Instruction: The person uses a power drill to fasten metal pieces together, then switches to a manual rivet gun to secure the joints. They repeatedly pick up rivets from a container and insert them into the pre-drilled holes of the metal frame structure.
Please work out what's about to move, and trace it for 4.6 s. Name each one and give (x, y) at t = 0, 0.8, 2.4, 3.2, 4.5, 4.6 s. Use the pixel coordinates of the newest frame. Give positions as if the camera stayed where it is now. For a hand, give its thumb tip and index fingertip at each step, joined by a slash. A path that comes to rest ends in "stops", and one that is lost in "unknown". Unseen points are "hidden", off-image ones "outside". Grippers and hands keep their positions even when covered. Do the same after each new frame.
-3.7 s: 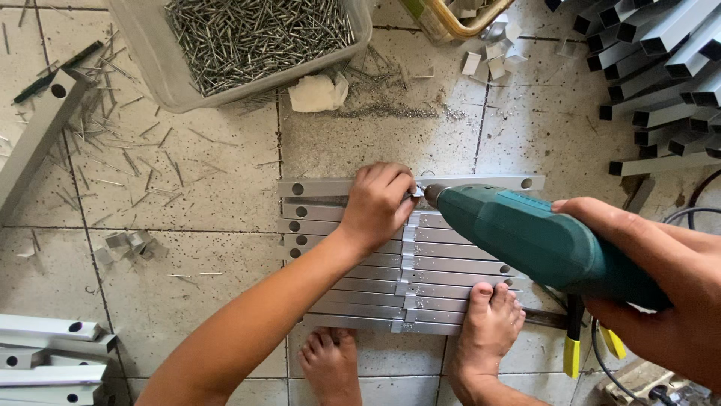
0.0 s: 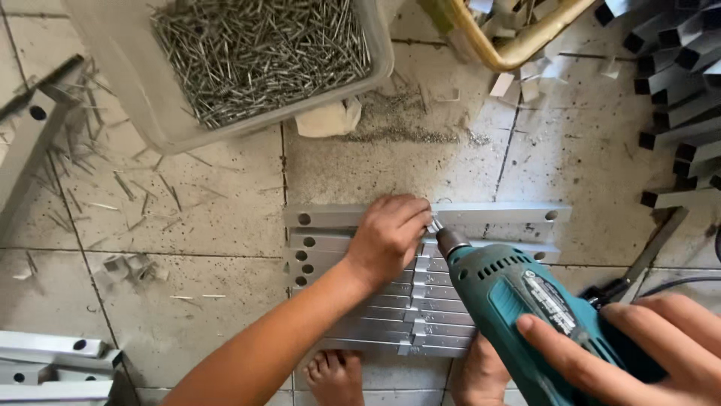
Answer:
teal power drill: (541, 321) (625, 398) (707, 326) stops
black rivet gun with yellow grips: (603, 295) (603, 295) (603, 295) (606, 318) (338, 342) (337, 350)
square aluminum tube: (428, 214) (453, 268) (450, 278) (432, 310) outside outside
left hand: (416, 226)/(429, 216) (433, 254)/(429, 248) (439, 271)/(436, 214) (381, 338)/(435, 263) (342, 383)/(321, 348) (347, 394)/(326, 351)
right hand: (566, 344)/(517, 316) (488, 321)/(498, 309) outside (625, 360)/(633, 342) (279, 85)/(283, 102) (288, 66)/(289, 84)

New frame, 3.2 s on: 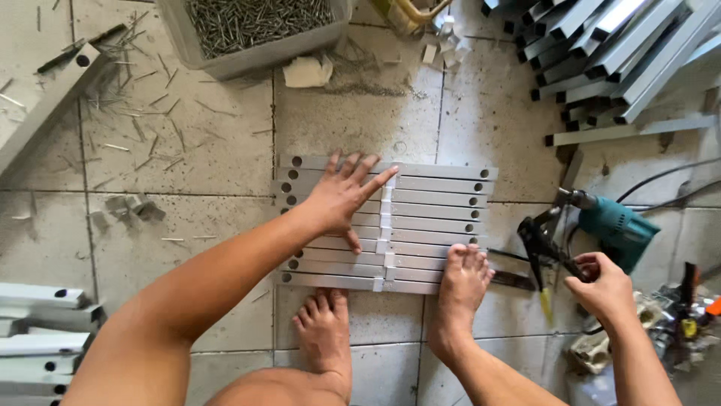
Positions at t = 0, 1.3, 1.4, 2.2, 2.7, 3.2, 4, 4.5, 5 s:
black rivet gun with yellow grips: (546, 254) (317, 241) (317, 251) (310, 268) (361, 250) (357, 250) (526, 139) (530, 292) (548, 284)
square aluminum tube: (390, 169) (294, 131) (294, 131) (294, 131) (294, 131) (294, 131) (294, 131) (399, 159) (396, 139)
row of square aluminum tubes: (385, 217) (385, 217) (385, 217) (385, 217) (385, 217) (385, 217) (385, 217) (383, 208) (387, 186)
square aluminum tube: (381, 284) (381, 284) (381, 284) (381, 284) (381, 284) (381, 284) (381, 284) (376, 280) (380, 259)
square aluminum tube: (383, 272) (383, 272) (383, 272) (383, 272) (383, 272) (383, 272) (383, 272) (378, 267) (381, 247)
square aluminum tube: (384, 259) (384, 259) (384, 259) (384, 259) (384, 259) (384, 259) (384, 259) (379, 252) (382, 232)
left hand: (355, 257)/(394, 169) (322, 253)/(303, 237) (327, 266)/(307, 245) (320, 293)/(304, 228) (375, 280)/(363, 250) (364, 266)/(357, 246) (421, 167)/(417, 116) (377, 294)/(417, 244) (386, 270)/(423, 223)
right hand: (566, 281)/(570, 266) (277, 15)/(279, 22) (282, 13)/(283, 20) (243, 28)/(249, 44) (354, 154)/(351, 159) (331, 183)/(319, 165) (495, 208)/(496, 164) (527, 320)/(518, 316) (546, 313)/(535, 319)

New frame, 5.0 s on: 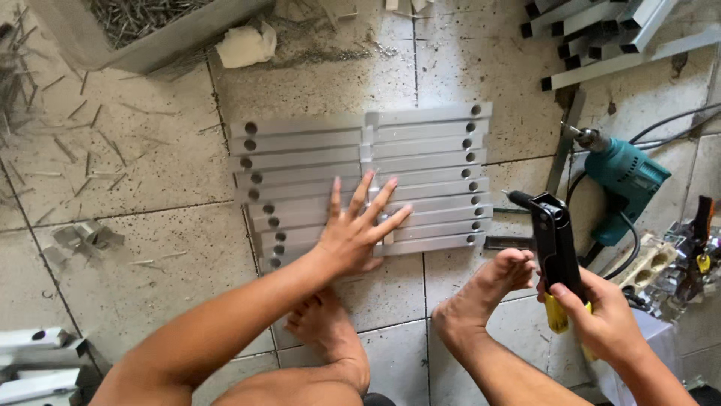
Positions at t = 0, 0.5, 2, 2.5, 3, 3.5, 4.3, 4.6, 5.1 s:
black rivet gun with yellow grips: (557, 254) (500, 249) (442, 256) (438, 253) (435, 242) (435, 241) (443, 276) (445, 278) (438, 252)
square aluminum tube: (367, 118) (365, 82) stops
row of square aluminum tubes: (367, 169) (370, 144) stops
square aluminum tube: (372, 249) (380, 232) (386, 229) (380, 230) (376, 231) (381, 229) stops
square aluminum tube: (372, 236) (380, 217) (381, 211) stops
square aluminum tube: (370, 221) (379, 198) stops
left hand: (381, 260)/(412, 208) (386, 247)/(380, 214) (381, 232)/(378, 230) (379, 234)/(372, 232) (381, 237)/(373, 232) (405, 278)/(390, 253) (400, 226)/(428, 239) (420, 232)/(438, 246) (411, 215)/(438, 243)
right hand: (556, 287)/(544, 293) (521, 275)/(512, 284) (464, 274)/(459, 288) (457, 276)/(462, 271) (455, 269)/(465, 266) (454, 268)/(462, 265) (457, 307)/(461, 290) (456, 304)/(458, 290) (468, 285)/(463, 286)

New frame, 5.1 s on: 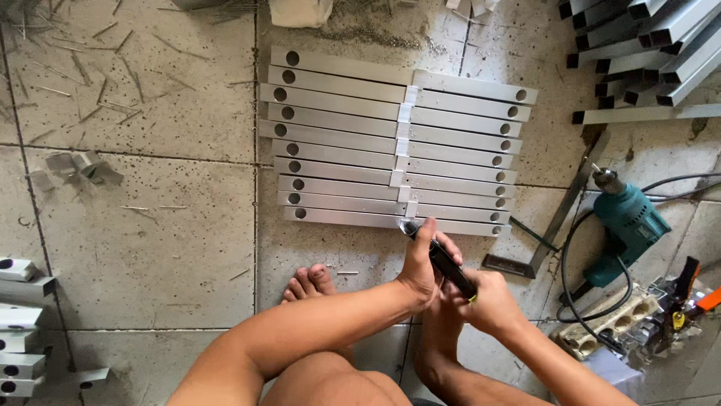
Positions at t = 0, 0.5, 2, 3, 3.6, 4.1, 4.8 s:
black rivet gun with yellow grips: (444, 263) (448, 273) (432, 256) (319, 306) (423, 303) (453, 310) (500, 240)
left hand: (429, 220)/(449, 253) (418, 220)/(444, 254) (437, 285)/(404, 226) (341, 335)/(311, 302) (412, 300)/(406, 301) (442, 314)/(439, 292) (412, 208)/(421, 199)
right hand: (465, 301)/(460, 301) (469, 312)/(474, 302) (507, 343)/(541, 327) outside (431, 262)/(435, 256) (467, 296)/(470, 286) (512, 287)/(491, 255)

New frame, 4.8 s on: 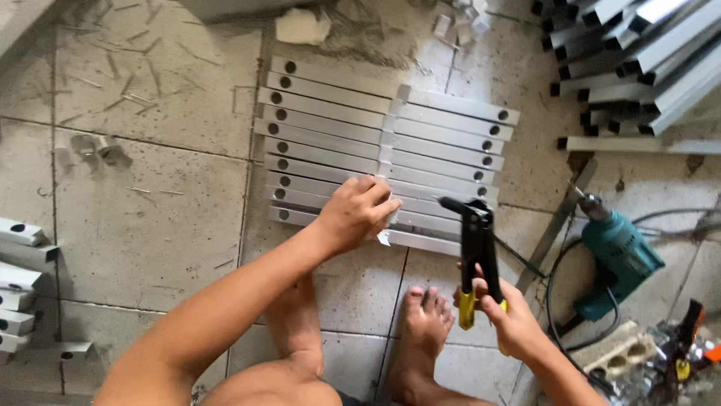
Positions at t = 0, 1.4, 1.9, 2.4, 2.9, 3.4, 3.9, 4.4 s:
black rivet gun with yellow grips: (478, 254) (421, 248) (426, 254) (418, 253) (430, 273) (424, 267) stops
left hand: (389, 211)/(398, 203) (373, 217)/(381, 200) (375, 216)/(383, 197) (417, 237)/(405, 232) (399, 209)/(417, 234) (392, 211)/(415, 232) stops
right hand: (483, 299)/(470, 270) (449, 281)/(447, 260) (422, 292)/(442, 282) (420, 289)/(426, 296) (445, 327)/(437, 278) (441, 323)/(445, 304) (431, 294)/(443, 303) (429, 304)/(445, 307)

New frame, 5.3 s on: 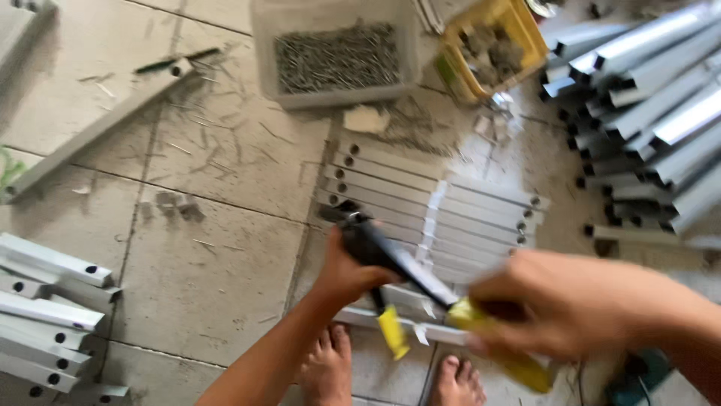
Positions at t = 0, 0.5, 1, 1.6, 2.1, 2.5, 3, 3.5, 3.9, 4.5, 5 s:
black rivet gun with yellow grips: (400, 268) (321, 318) (370, 344) (456, 383) (462, 343) (507, 298) (485, 320) (478, 323) (470, 315) (481, 311) (469, 310)
left hand: (401, 277)/(377, 234) (340, 340)/(326, 315) (377, 369)/(364, 346) (439, 387)/(442, 369) outside/(464, 352) (482, 302)/(475, 282) (425, 277)/(430, 273) (421, 270)/(428, 271) (419, 271)/(428, 269) (422, 275)/(430, 263) (422, 275)/(430, 263)
right hand: (464, 326)/(500, 322) (359, 57)/(360, 64) unknown

